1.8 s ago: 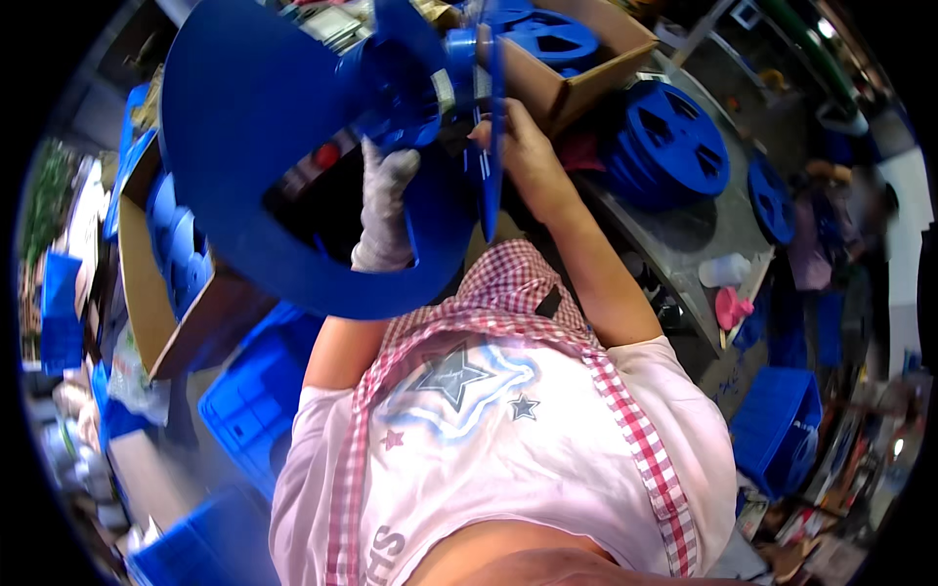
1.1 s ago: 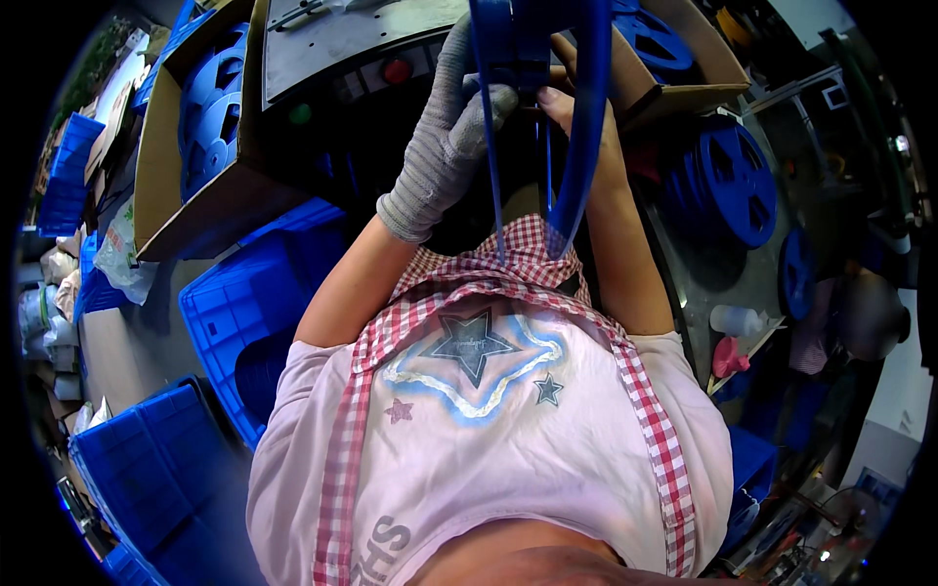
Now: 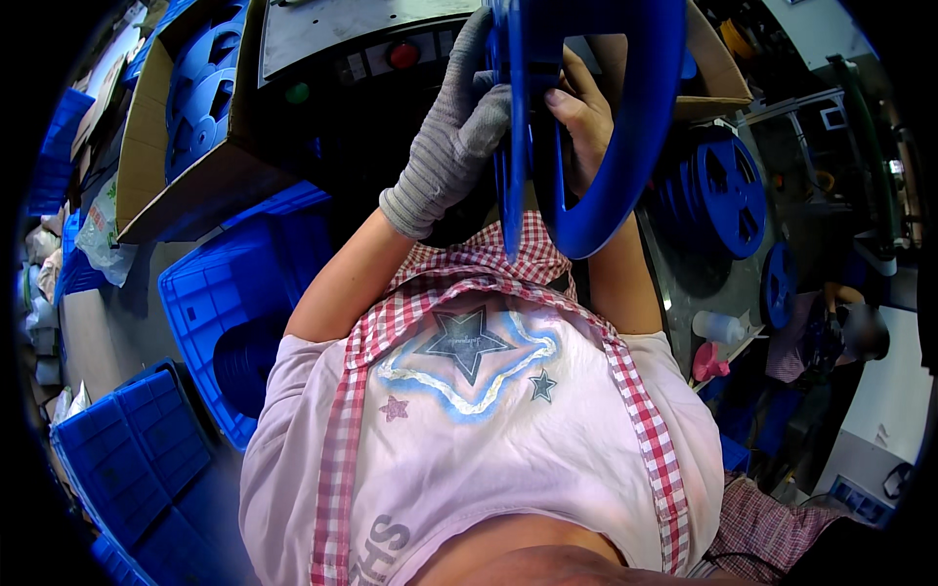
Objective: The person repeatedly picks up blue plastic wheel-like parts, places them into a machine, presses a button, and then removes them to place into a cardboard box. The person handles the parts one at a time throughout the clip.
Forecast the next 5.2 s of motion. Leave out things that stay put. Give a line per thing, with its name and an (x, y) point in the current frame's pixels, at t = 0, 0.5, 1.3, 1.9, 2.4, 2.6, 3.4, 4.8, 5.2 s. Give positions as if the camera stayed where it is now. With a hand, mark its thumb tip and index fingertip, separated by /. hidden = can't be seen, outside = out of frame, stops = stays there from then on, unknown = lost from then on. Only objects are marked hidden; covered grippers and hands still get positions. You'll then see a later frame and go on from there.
blue plastic reel half: (514, 81) (529, 81) outside outside outside outside outside (137, 272) (255, 303)
blue plastic reel half: (613, 81) (620, 80) outside outside outside outside outside (130, 274) (252, 305)
blue plastic reel half: hidden hidden hidden hidden hidden hidden (652, 58) (619, 69) (580, 83)
left hand: (518, 85)/(487, 21) (520, 87)/(491, 19) (285, 27)/(298, 5) (284, 22)/(307, 6) (293, 105)/(255, 63) (295, 100)/(261, 62) (271, 175)/(270, 136) (56, 339)/(63, 306) (221, 324)/(218, 314)
right hand: (548, 98)/(547, 36) (542, 95)/(538, 39) outside outside (503, 42)/outside (508, 43)/outside (601, 32)/(610, 29) (693, 132)/(640, 84) (667, 115)/(597, 72)

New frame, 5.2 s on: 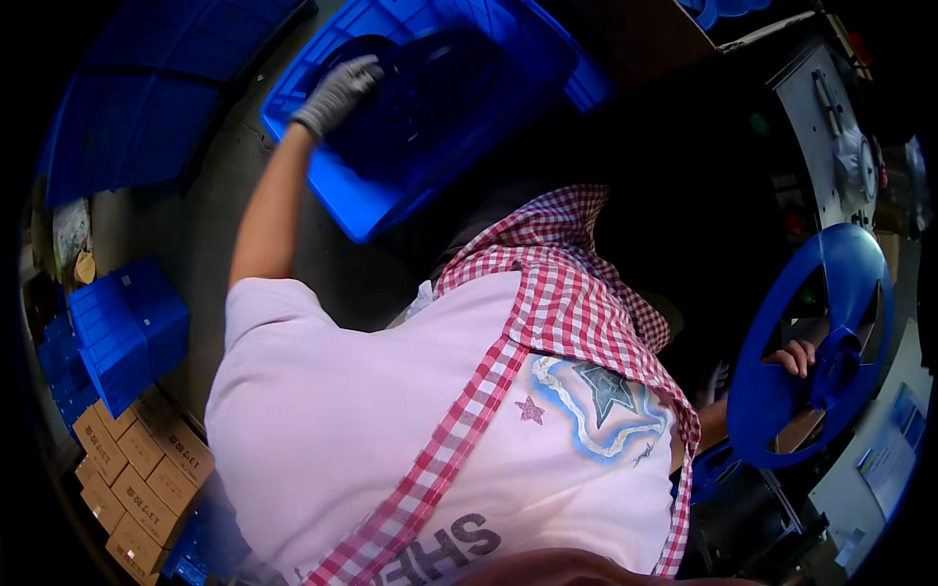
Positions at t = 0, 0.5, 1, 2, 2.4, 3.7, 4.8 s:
blue plastic reel half: (418, 95) (383, 117) hidden hidden hidden hidden hidden
blue plastic reel half: (418, 95) (384, 117) hidden hidden hidden hidden hidden
blue plastic reel half: (813, 347) (822, 355) (826, 416) (820, 358) (839, 316) (829, 316) (865, 126)
blue plastic reel half: hidden outside outside (836, 330) (823, 234) (806, 249) (856, 129)
left hand: (375, 74)/(380, 63) (362, 45)/(366, 23) outside (799, 341)/(847, 339) (833, 284)/(852, 207) (830, 298)/(849, 217) (826, 63)/(837, 60)
right hand: (814, 417)/(824, 358) (810, 425)/(823, 365) (809, 470)/(817, 419) (841, 333)/(833, 269) (846, 307)/(859, 265) (833, 303)/(851, 262) (882, 147)/(890, 135)

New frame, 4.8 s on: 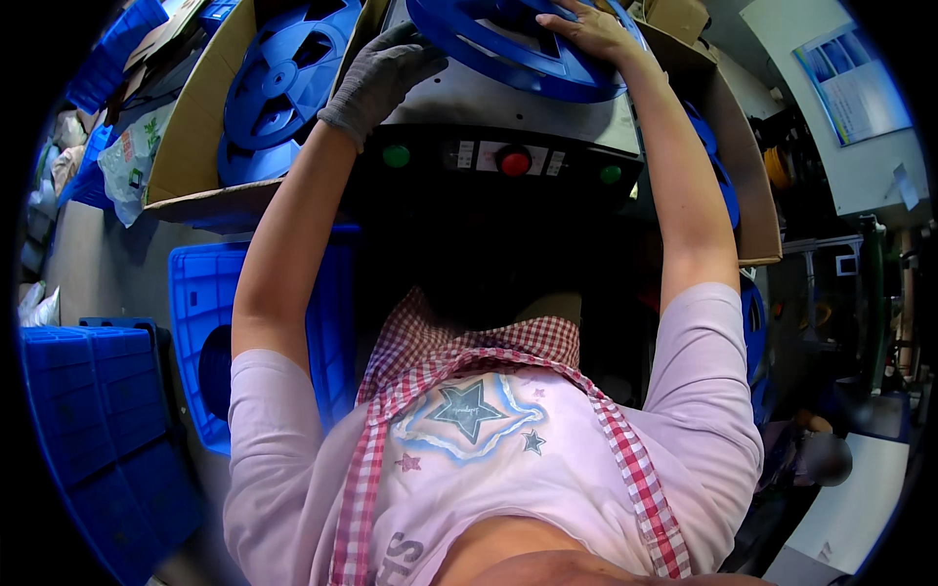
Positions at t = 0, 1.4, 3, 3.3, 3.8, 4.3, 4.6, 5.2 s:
blue plastic reel half: (519, 26) (518, 29) hidden (277, 372) hidden hidden hidden hidden
blue plastic reel half: (513, 44) (519, 50) hidden (272, 373) hidden hidden hidden hidden
blue plastic reel half: hidden (710, 200) (720, 303) (707, 291) (706, 243) (744, 283) (695, 235) (645, 324)
blue plastic reel half: hidden hidden hidden hidden (284, 118) (308, 110) (260, 113) (607, 317)
left hand: (421, 51)/(431, 28) (349, 215)/(349, 166) unknown
right hand: (542, 22)/outside (693, 163)/(697, 153) (768, 367)/(738, 301) (751, 356)/(709, 299) (747, 308)/(695, 255) (754, 350)/(715, 295) (714, 326)/(656, 234) (657, 334)/(610, 278)

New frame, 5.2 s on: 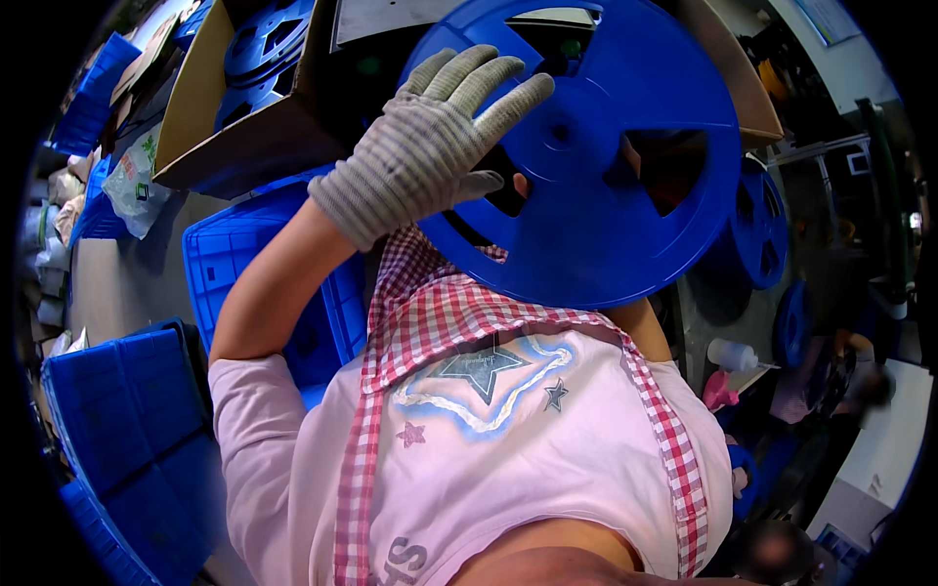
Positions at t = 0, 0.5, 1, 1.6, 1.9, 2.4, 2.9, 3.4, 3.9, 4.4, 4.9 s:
blue plastic reel half: (616, 146) (601, 119) (584, 106) (438, 106) (477, 15) outside stops
blue plastic reel half: (572, 146) (406, 110) (478, 114) (397, 118) (477, 38) outside stops
blue plastic reel half: hidden hidden hidden hidden hidden hidden hidden (702, 77) (681, 44) (697, 74) (697, 80)
left hand: (488, 149)/(549, 83) (474, 127)/(440, 47) (489, 128)/(468, 73) (480, 123)/(472, 74) (383, 30)/(402, 9) outside (357, 47)/(321, 12) (360, 78)/(328, 39) (340, 148)/(334, 113) (371, 140)/(378, 108) (410, 64)/(430, 32)
right hand: (624, 140)/(560, 101) (558, 119)/(552, 59) (530, 109)/(531, 55) (506, 122)/(513, 48) (516, 20)/outside outside outside (621, 46)/(629, 18) (662, 68)/(669, 36) (728, 106)/(712, 82) (687, 93)/(709, 90)

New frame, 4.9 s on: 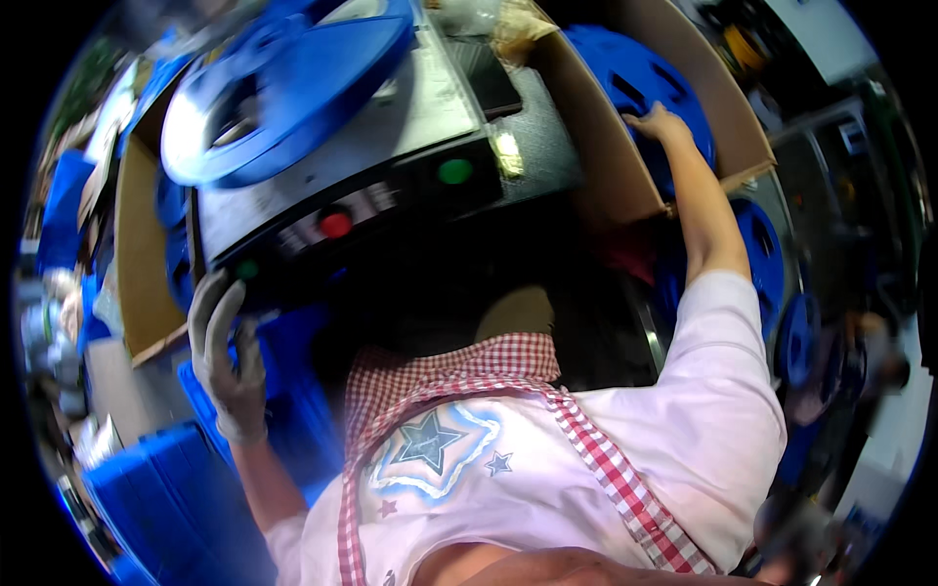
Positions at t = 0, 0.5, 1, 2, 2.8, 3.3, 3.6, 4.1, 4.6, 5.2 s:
blue plastic reel half: (281, 85) (314, 45) (212, 463) hidden hidden hidden hidden hidden hidden hidden
blue plastic reel half: (296, 103) (327, 61) (214, 464) hidden hidden hidden hidden hidden hidden hidden
blue plastic reel half: (638, 95) (734, 78) (751, 331) (746, 249) (387, 295) (549, 397) (521, 391) (329, 450) (338, 416) (348, 401)
blue plastic reel half: hidden hidden hidden (148, 167) (131, 431) (474, 387) (438, 354) (256, 401) (300, 377) (310, 360)
left hand: (240, 316)/(236, 284) (197, 135)/(201, 96) (171, 472)/(162, 461) (174, 191)/(155, 169) unknown
right hand: (627, 118)/(656, 103) (733, 94)/(718, 91) (729, 389)/(686, 309) (746, 356)/(688, 248) (428, 326)/(324, 290) (459, 355)/(366, 335) (453, 398)/(352, 374) (304, 480)/(271, 394) (294, 450)/(263, 371) (304, 454)/(275, 372)

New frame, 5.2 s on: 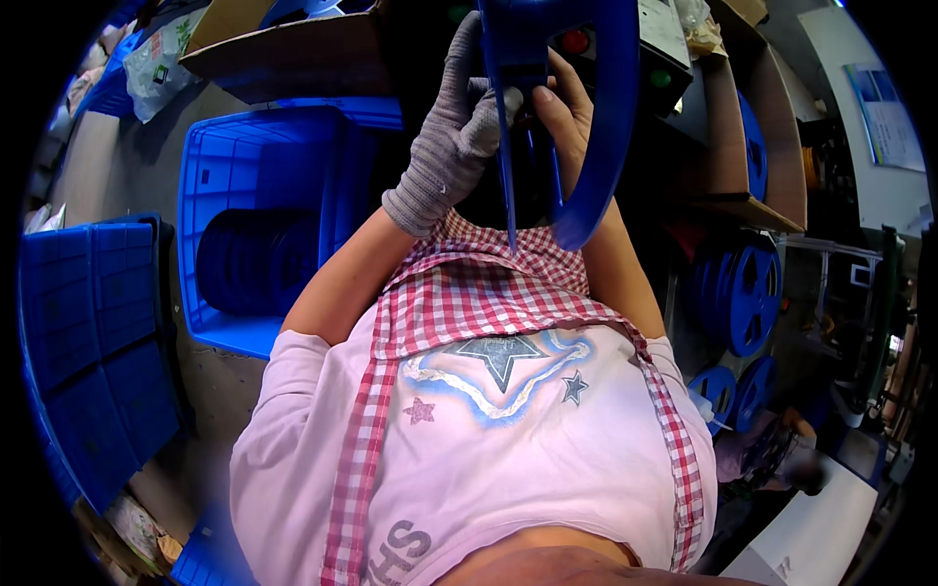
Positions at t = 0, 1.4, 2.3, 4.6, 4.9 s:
blue plastic reel half: (598, 88) outside outside hidden hidden
blue plastic reel half: (500, 88) outside outside hidden hidden
blue plastic reel half: hidden hidden (740, 158) (792, 192) (808, 216)
left hand: (498, 109)/(490, 56) outside (378, 86)/(380, 45) (304, 40)/(302, 10) outside
right hand: (533, 93)/(536, 47) outside (736, 147)/(751, 139) (827, 268)/(791, 206) (835, 278)/(796, 225)

